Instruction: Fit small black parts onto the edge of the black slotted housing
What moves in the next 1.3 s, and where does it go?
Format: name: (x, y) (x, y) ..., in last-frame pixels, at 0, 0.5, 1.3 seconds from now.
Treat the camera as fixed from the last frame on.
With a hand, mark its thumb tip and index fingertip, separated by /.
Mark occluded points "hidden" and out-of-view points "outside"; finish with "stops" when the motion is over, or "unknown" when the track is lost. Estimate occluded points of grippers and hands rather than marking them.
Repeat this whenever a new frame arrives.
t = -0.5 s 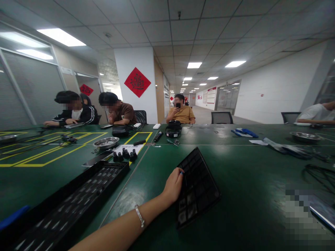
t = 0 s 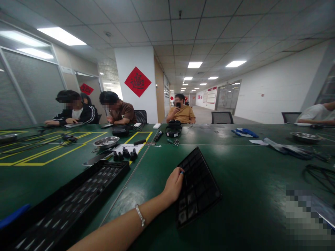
left hand: (182, 173)/(185, 175) (177, 176)/(178, 172) (177, 171)/(175, 167)

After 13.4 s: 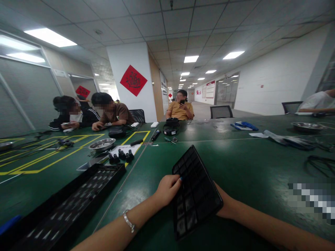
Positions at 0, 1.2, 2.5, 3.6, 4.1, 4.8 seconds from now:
black slotted plastic housing: (195, 193) (195, 194) (196, 194) (185, 193) (192, 206) (195, 197)

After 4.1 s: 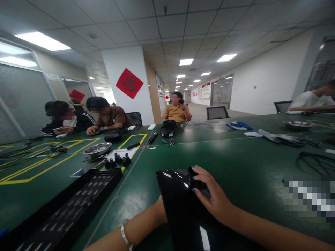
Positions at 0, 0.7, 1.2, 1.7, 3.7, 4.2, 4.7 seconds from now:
black slotted plastic housing: (189, 208) (192, 199) (187, 197) (184, 191) (273, 158) (270, 158) (269, 158)
right hand: (199, 190)/(194, 181) (194, 192)/(185, 177) (189, 239)/(179, 206) (170, 236)/(161, 202) (255, 158)/(253, 155) (262, 145)/(270, 140) (275, 145)/(271, 145)

